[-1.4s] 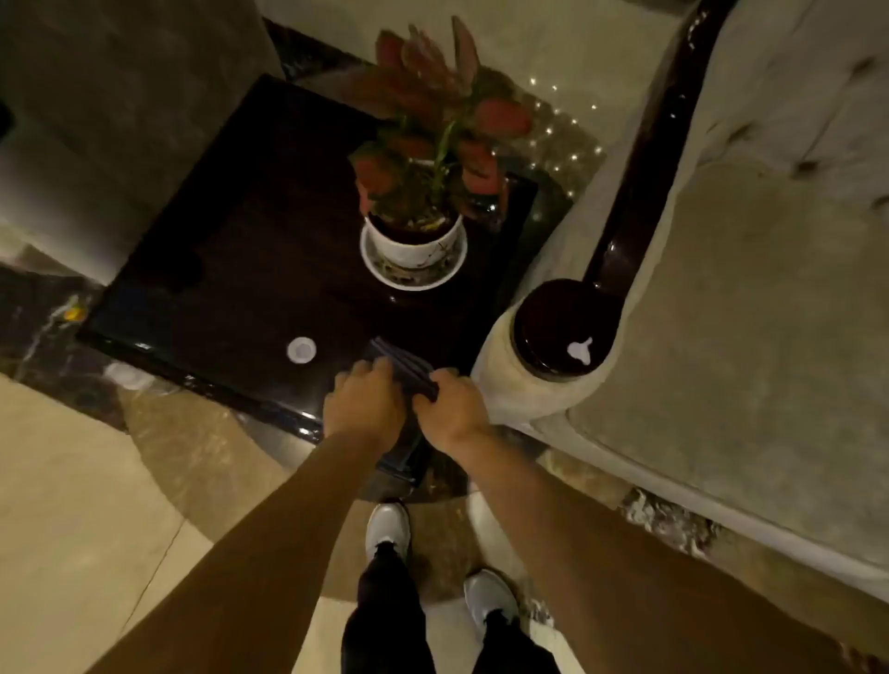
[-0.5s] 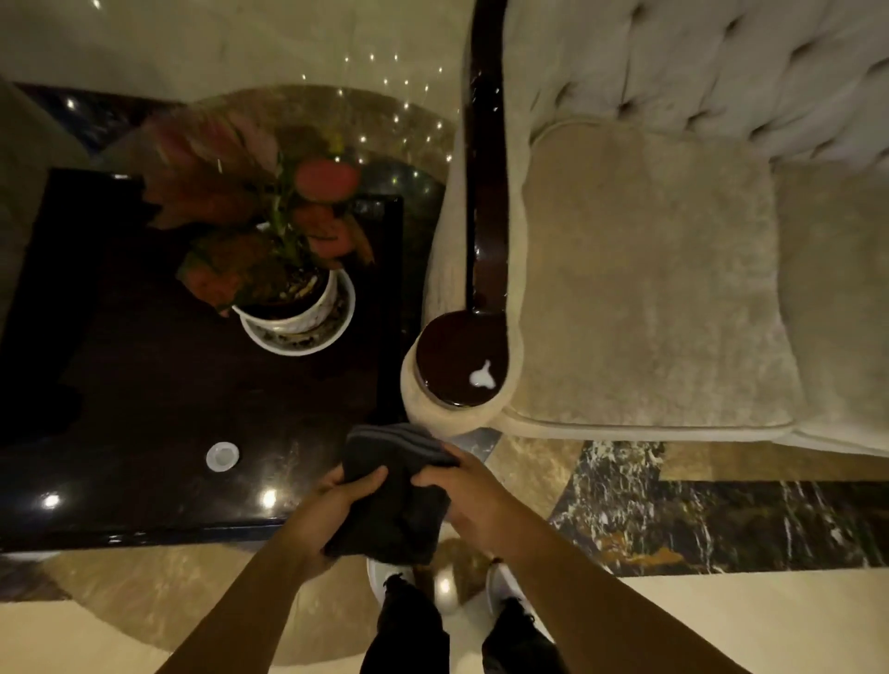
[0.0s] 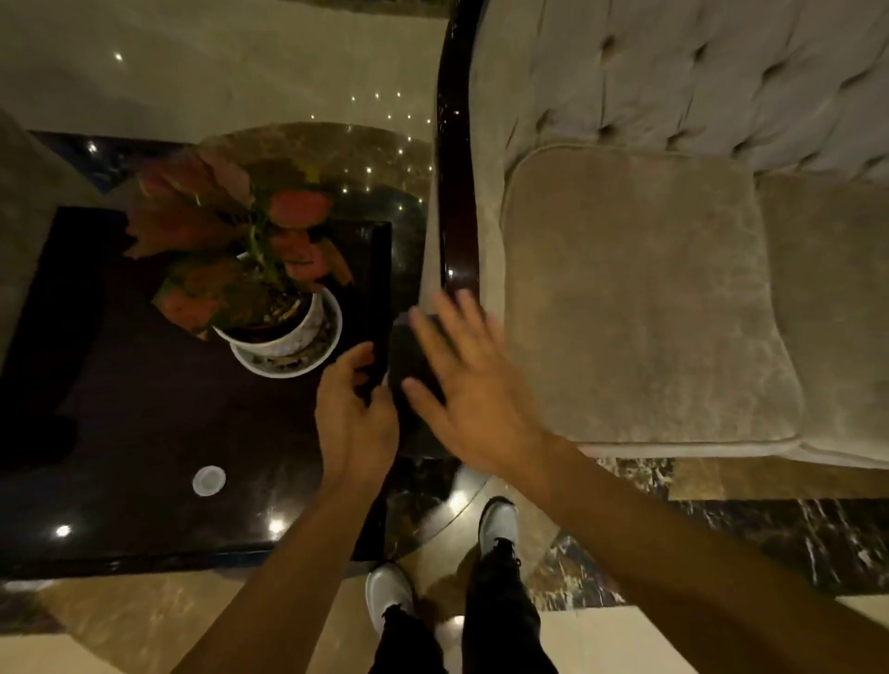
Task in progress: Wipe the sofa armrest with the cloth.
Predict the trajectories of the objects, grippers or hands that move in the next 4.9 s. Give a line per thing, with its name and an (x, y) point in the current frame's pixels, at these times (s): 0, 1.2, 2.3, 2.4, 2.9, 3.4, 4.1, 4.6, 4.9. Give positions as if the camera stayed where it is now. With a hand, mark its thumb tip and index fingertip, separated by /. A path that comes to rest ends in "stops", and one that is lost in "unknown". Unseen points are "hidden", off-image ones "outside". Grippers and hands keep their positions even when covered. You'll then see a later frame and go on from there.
dark grey cloth: (414, 382) (451, 302) outside outside outside outside outside outside outside
left hand: (383, 389)/(379, 346) (484, 429)/(393, 357) (491, 8)/outside outside outside outside outside outside outside
right hand: (408, 378)/(417, 309) (413, 316)/(408, 308) outside outside outside outside outside outside outside

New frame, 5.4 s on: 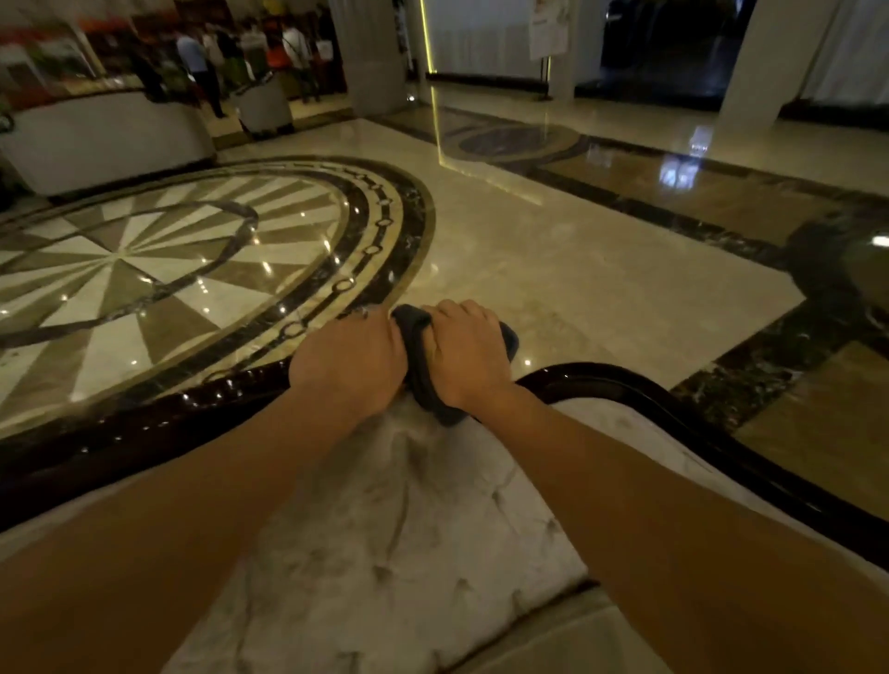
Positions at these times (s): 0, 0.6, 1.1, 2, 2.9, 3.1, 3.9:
dark grey cloth: (442, 361) (485, 422) (673, 419) outside outside outside outside
left hand: (392, 337)/(381, 324) (503, 345)/(480, 347) (648, 385)/(621, 392) outside outside outside outside
right hand: (420, 326)/(423, 327) (474, 396)/(472, 400) (677, 389)/(674, 395) outside outside outside outside

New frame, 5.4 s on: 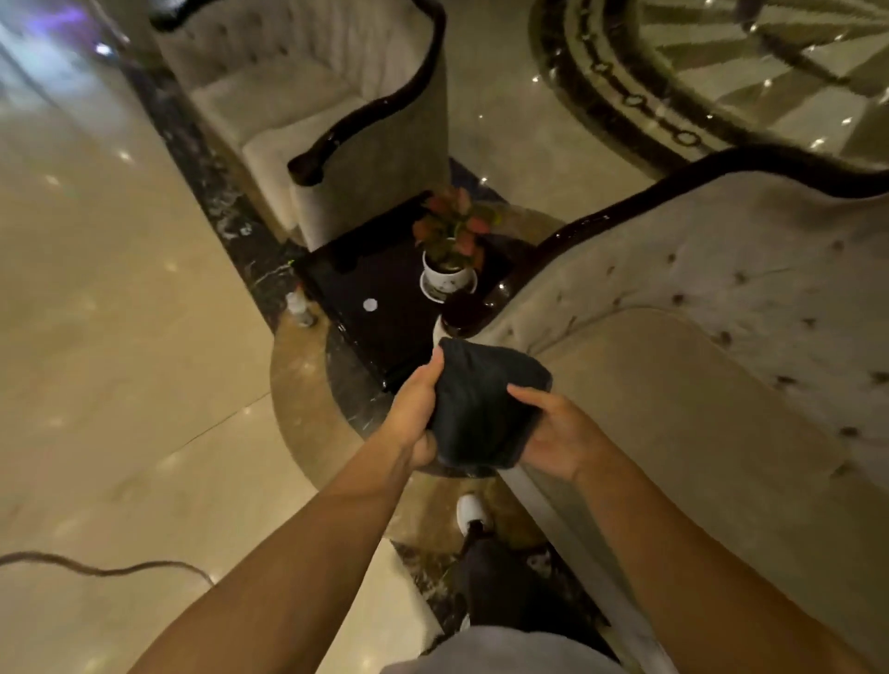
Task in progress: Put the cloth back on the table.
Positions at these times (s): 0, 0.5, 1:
dark grey cloth: (482, 403) (394, 325) (393, 332)
left hand: (443, 352)/(468, 364) (359, 307)/(366, 313) (373, 333)/(377, 325)
right hand: (500, 391)/(482, 381) (406, 312)/(411, 301) (412, 324)/(413, 317)

